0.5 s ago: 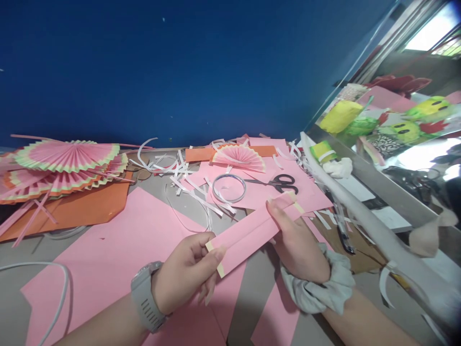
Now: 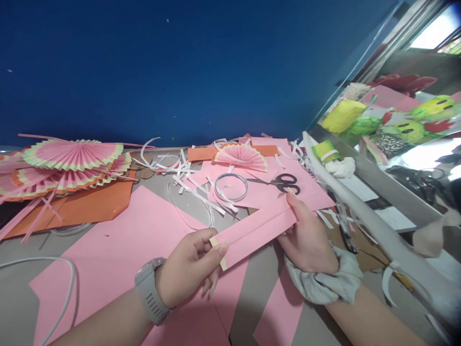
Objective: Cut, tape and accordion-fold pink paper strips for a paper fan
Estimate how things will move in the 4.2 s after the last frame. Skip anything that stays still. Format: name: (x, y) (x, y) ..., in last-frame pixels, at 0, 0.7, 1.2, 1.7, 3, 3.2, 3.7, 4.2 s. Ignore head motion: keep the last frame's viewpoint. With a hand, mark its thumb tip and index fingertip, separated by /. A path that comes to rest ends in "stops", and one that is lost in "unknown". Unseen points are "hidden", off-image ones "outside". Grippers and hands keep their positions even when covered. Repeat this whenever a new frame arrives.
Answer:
folded pink paper strip with yellow ends: (256, 230) (233, 213) (207, 226) (210, 238) (215, 215) (217, 223) (220, 216) (222, 218)
left hand: (230, 243)/(220, 257) (189, 208)/(196, 223) (194, 214)/(216, 217) (214, 224)/(229, 225) (220, 224)/(225, 232) (216, 222)/(223, 231) (233, 244)/(238, 241) (228, 239)/(235, 241)
right hand: (284, 196)/(269, 197) (276, 199)/(263, 202) (248, 255)/(223, 248) (229, 259)/(223, 247) (240, 228)/(242, 240) (233, 245)/(236, 262) (232, 243)/(231, 260) (233, 240)/(231, 261)

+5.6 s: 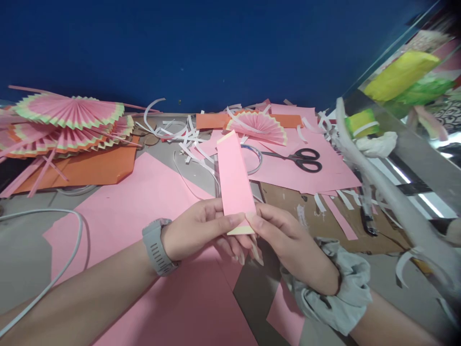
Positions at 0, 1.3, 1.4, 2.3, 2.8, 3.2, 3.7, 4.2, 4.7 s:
folded pink paper strip with yellow ends: (236, 182) (232, 184) (232, 183) (235, 178) (233, 176) (236, 181) (236, 177) (227, 182) (224, 189)
left hand: (246, 214)/(251, 227) (245, 209)/(245, 223) (244, 209)/(246, 224) (250, 218)/(251, 217) (251, 218)/(249, 218) (250, 223)/(259, 223) (240, 205)/(247, 221) (235, 198)/(237, 207) (221, 183)/(223, 199)
right hand: (245, 213)/(250, 240) (244, 205)/(239, 222) (245, 206)/(243, 226) (247, 209)/(249, 230) (247, 210)/(247, 228) (246, 212)/(245, 233) (245, 213)/(235, 225) (240, 214)/(259, 236) (236, 218)/(255, 240)

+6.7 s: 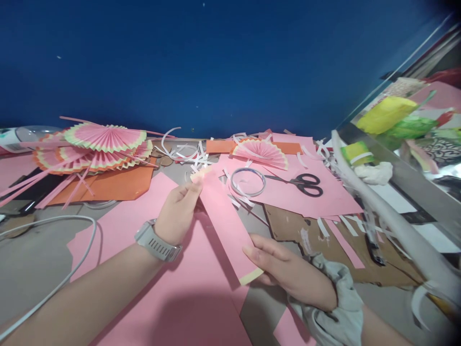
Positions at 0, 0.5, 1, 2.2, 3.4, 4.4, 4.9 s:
folded pink paper strip with yellow ends: (227, 224) (229, 227) (230, 227) (231, 213) (232, 208) (271, 194) (268, 200)
left hand: (206, 177)/(213, 196) (239, 222)/(233, 258) (220, 191)/(212, 230) (241, 218)/(234, 265) unknown
right hand: (243, 247)/(250, 266) (248, 250)/(254, 270) (249, 251)/(256, 272) (246, 243)/(250, 264) (248, 233)/(259, 259) (249, 234)/(254, 256) (251, 234)/(254, 254)

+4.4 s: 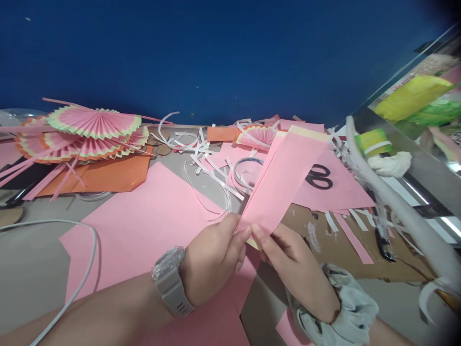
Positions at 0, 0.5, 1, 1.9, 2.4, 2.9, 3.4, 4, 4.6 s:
folded pink paper strip with yellow ends: (280, 186) (277, 192) (268, 199) (272, 195) (275, 191) (275, 191) (273, 192) (273, 193) (279, 190)
left hand: (250, 227)/(241, 244) (252, 231)/(249, 259) (249, 237)/(250, 247) (239, 235)/(241, 245) (237, 236)/(239, 244) (250, 245)/(244, 254) (242, 239)/(243, 254) (247, 236)/(239, 253) (246, 229)/(234, 250)
right hand: (255, 229)/(259, 252) (256, 229)/(259, 251) (260, 219)/(269, 242) (256, 220)/(270, 252) (255, 221)/(269, 250) (254, 227)/(270, 258) (252, 226)/(269, 258) stops

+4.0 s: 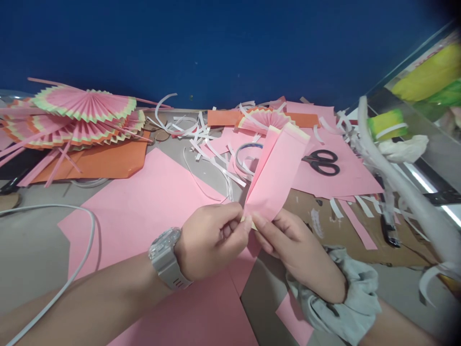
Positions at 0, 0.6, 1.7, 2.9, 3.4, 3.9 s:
folded pink paper strip with yellow ends: (276, 176) (283, 173) (315, 187) (277, 203) (263, 203) (257, 210)
left hand: (247, 221)/(239, 237) (247, 214)/(234, 235) (256, 213)/(247, 239) (265, 233)/(242, 236) (258, 215)/(250, 227) (250, 204)/(237, 229)
right hand: (252, 212)/(269, 244) (251, 212)/(266, 242) (257, 215)/(275, 245) (236, 254)/(229, 259) (238, 245)/(233, 258) (238, 255)/(242, 277)

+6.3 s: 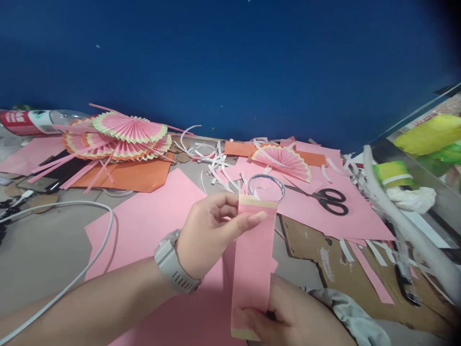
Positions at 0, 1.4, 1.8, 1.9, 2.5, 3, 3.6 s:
folded pink paper strip with yellow ends: (254, 266) (260, 269) (262, 273) (262, 272) (261, 263) (251, 261) (258, 213)
left hand: (263, 213)/(249, 217) (252, 200)/(260, 211) (268, 206)/(254, 223) (267, 205)/(255, 223) (272, 220)/(272, 223) (251, 196)/(255, 213) (235, 197)/(237, 194)

